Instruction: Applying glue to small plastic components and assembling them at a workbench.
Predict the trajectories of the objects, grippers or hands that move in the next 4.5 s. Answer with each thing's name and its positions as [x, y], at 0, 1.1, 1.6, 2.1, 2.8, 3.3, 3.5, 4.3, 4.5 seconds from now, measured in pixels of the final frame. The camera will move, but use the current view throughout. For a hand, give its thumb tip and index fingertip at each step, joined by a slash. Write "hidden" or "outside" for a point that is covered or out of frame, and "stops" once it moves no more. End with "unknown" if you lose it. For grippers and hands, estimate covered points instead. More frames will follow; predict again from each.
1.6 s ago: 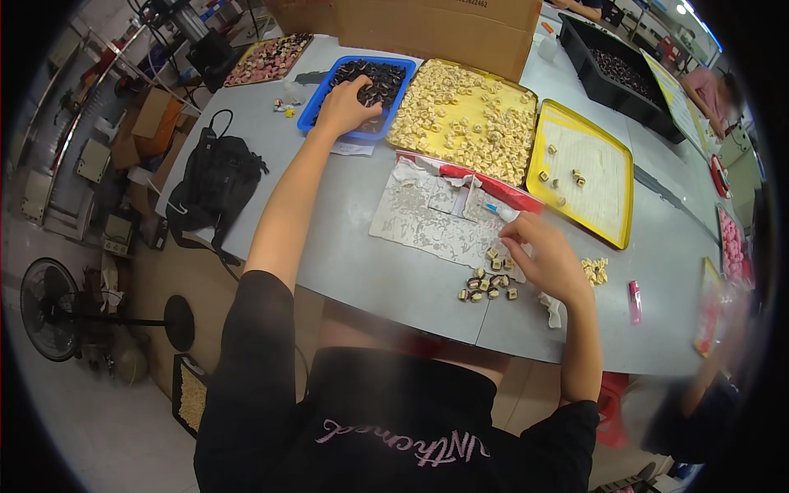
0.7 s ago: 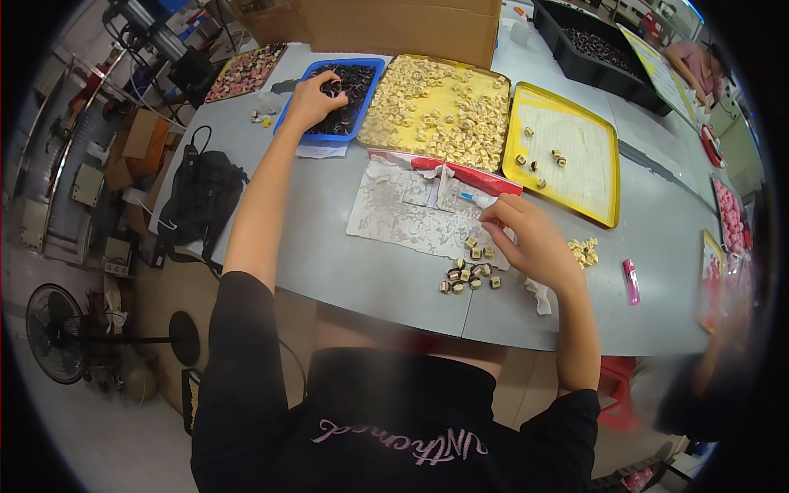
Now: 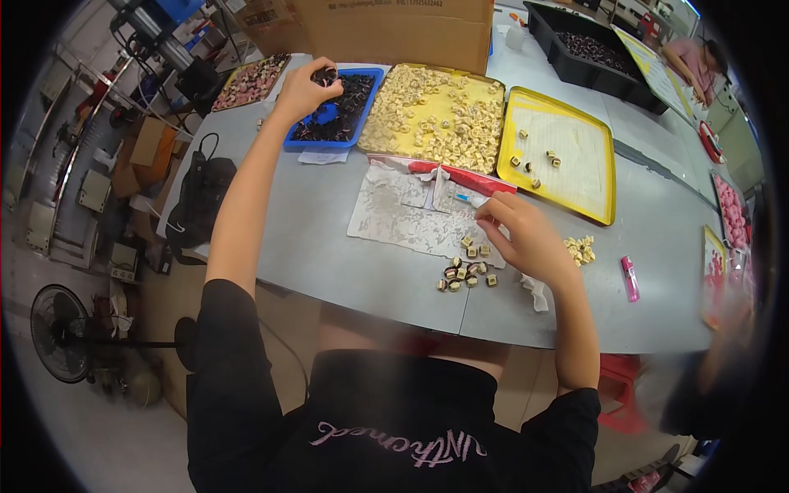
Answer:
handful of black and pink plastic pieces: [324, 76] [331, 98] [322, 98] [357, 210] [357, 206] [349, 209] stops
left hand: [339, 86]/[330, 74] [341, 104]/[332, 95] [333, 105]/[329, 95] [366, 214]/[365, 200] [360, 209]/[361, 189] [340, 174]/[340, 158] [344, 171]/[341, 156] [457, 214]/[464, 188] [465, 202]/[468, 178]

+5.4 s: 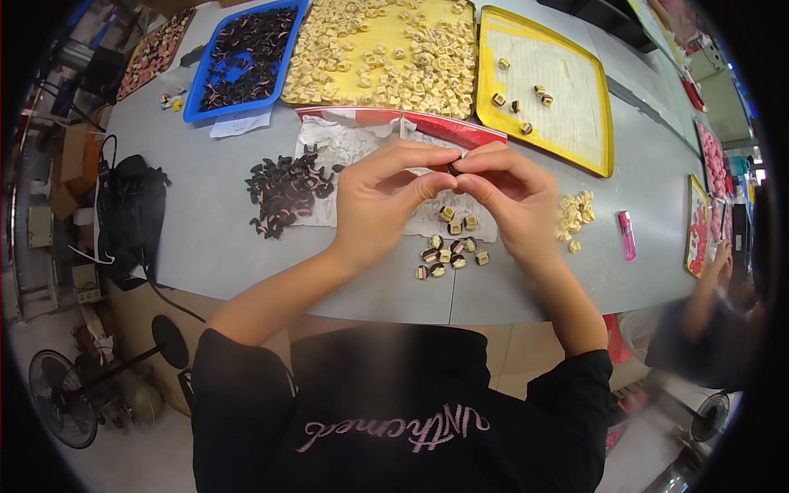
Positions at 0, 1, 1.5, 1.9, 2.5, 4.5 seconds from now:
white glue bottle with blue nozzle: hidden [483, 168] [478, 173] [588, 115] [528, 134] [526, 138]
black C-shaped plastic piece: [455, 168] [446, 162] [405, 126] [453, 185] [454, 184] hidden
left hand: [449, 185]/[452, 156] [443, 174]/[448, 143] [408, 142]/[384, 106] [445, 195]/[436, 156] [447, 199]/[434, 157] unknown
right hand: [464, 185]/[463, 169] [487, 189]/[494, 160] [490, 191]/[493, 157] [606, 124]/[578, 98] [552, 118]/[526, 123] [549, 122]/[526, 129]

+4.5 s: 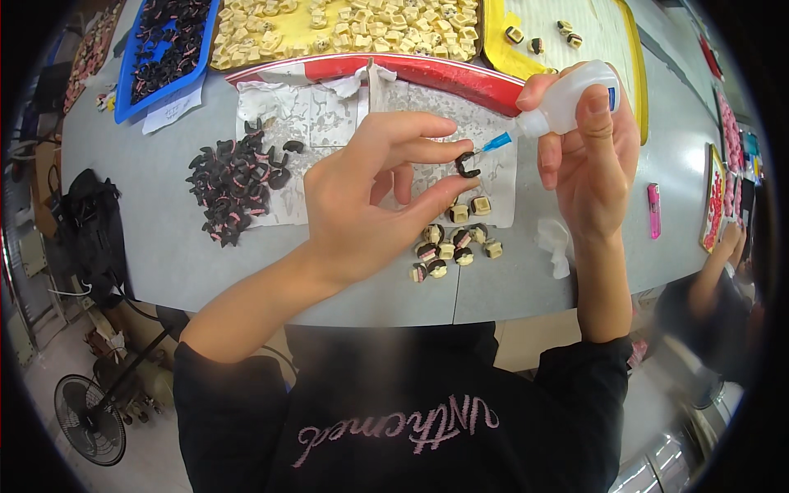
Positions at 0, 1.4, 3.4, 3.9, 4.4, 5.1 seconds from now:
white glue bottle with blue nozzle: [571, 101] [497, 152] stops
black C-shaped plastic piece: hidden [455, 157] [476, 175] [491, 161] [495, 156] [481, 197]
cream plastic piece: hidden hidden [485, 179] [499, 171] [501, 168] [489, 202]
right hand: [606, 82]/[563, 81] [623, 164]/[629, 156] [492, 182]/[499, 146] [507, 177]/[471, 130] [511, 179]/[472, 126] [494, 201]/[460, 179]

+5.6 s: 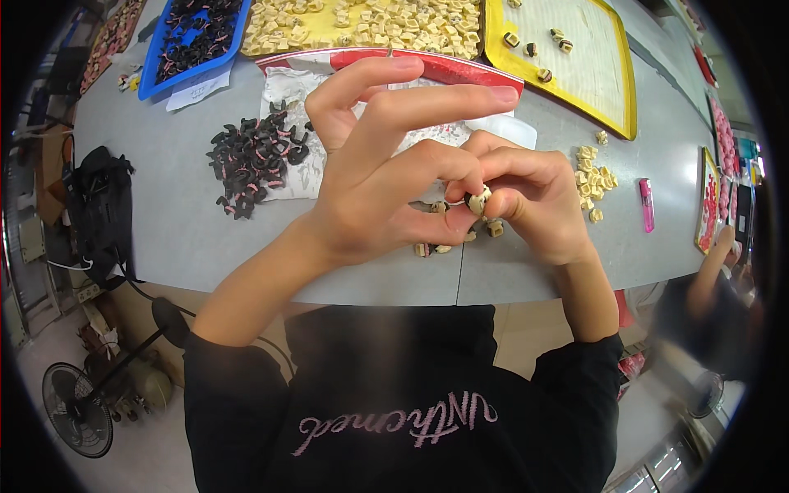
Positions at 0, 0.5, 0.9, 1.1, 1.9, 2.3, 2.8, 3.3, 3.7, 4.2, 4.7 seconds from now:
white glue bottle with blue nozzle: [503, 131] [503, 131] [503, 131] [503, 131] [509, 135] [515, 118] [544, 108] [587, 103] [576, 117] [567, 119] [568, 122]
black C-shaped plastic piece: [473, 198] [478, 204] [472, 215] [476, 205] hidden hidden hidden hidden hidden hidden hidden
cream plastic piece: [480, 201] [484, 205] [475, 217] [478, 207] hidden hidden hidden hidden hidden hidden hidden
black C-shaped plastic piece: [317, 127] [317, 127] [317, 127] [328, 122] [374, 104] [407, 94] [452, 105] [465, 153] [466, 159] [470, 164] [471, 166]
left hand: [480, 216]/[456, 174] [472, 215]/[464, 191] [478, 215]/[477, 194] [403, 131]/[380, 102] [323, 116]/[320, 109] [382, 101]/[389, 92] [441, 124]/[451, 106] [467, 170]/[452, 120] [476, 177]/[456, 128] [479, 182]/[461, 140] [480, 186]/[465, 141]
right hand: [476, 204]/[456, 184] [482, 214]/[462, 194] [492, 221]/[479, 194] [487, 222]/[473, 195] [500, 149]/[507, 112] [527, 102]/[487, 81] [568, 90]/[524, 83] [604, 107]/[567, 79] [600, 108]/[563, 104] [588, 106]/[554, 103] [591, 105]/[561, 107]

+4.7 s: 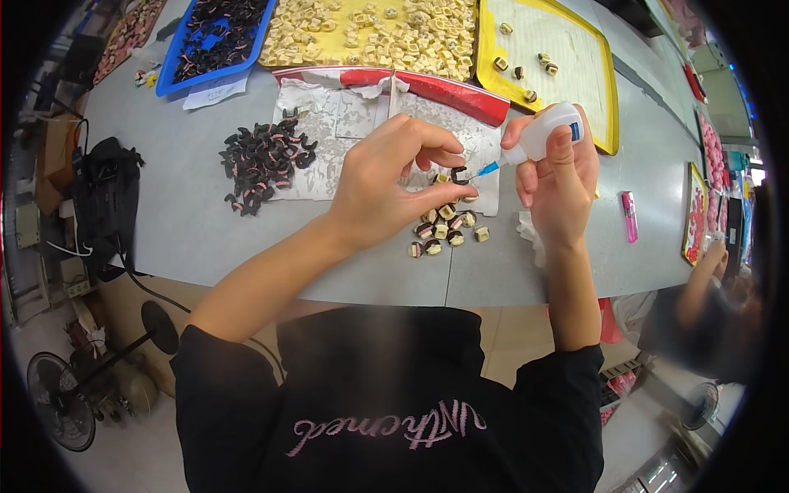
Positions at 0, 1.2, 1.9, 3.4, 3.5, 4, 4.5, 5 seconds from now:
white glue bottle with blue nozzle: [546, 133] [552, 129] [481, 146] hidden hidden [470, 127] stops
black C-shaped plastic piece: [460, 175] [462, 177] [421, 137] [440, 139] [440, 143] [452, 166] [465, 184] [459, 222]
cream plastic piece: hidden hidden hidden [470, 135] [468, 147] [461, 166] [471, 185] [466, 224]
left hand: [468, 194]/[455, 152] [467, 198]/[450, 147] [434, 153]/[395, 111] [448, 157]/[426, 128] [450, 160]/[427, 130] [456, 180]/[444, 153] [463, 197]/[455, 171] [464, 242]/[459, 208]
right hand: [569, 118]/[543, 122] [581, 122]/[553, 122] [508, 142]/[525, 125] [477, 149]/[473, 128] [475, 155]/[469, 134] [470, 170]/[469, 156] [480, 193]/[489, 144] [473, 238]/[482, 164]

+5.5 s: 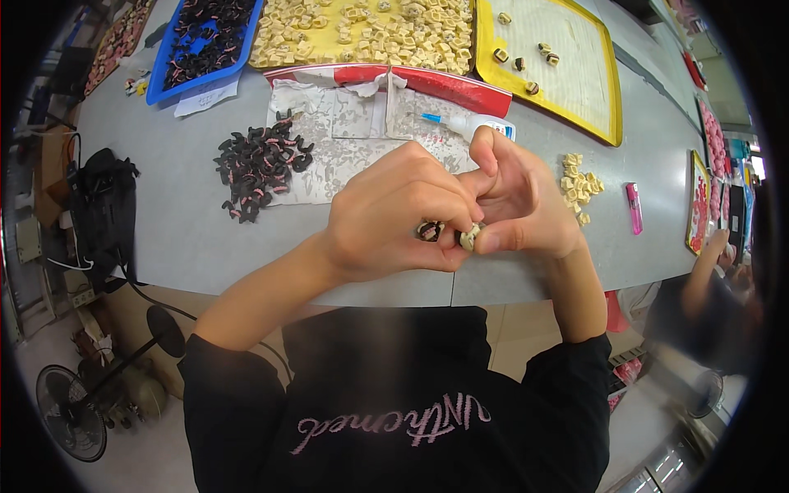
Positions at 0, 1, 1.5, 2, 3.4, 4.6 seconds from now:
left hand: [467, 260]/[468, 225] [305, 171]/[301, 158] [309, 168]/[310, 161] [362, 156]/[376, 140] [374, 118]/[371, 97] [370, 123]/[370, 100]
right hand: [479, 254]/[489, 173] [470, 196]/[481, 176] [487, 150]/[500, 131] [476, 207]/[441, 202] [504, 292]/[502, 294] [527, 257]/[522, 260]

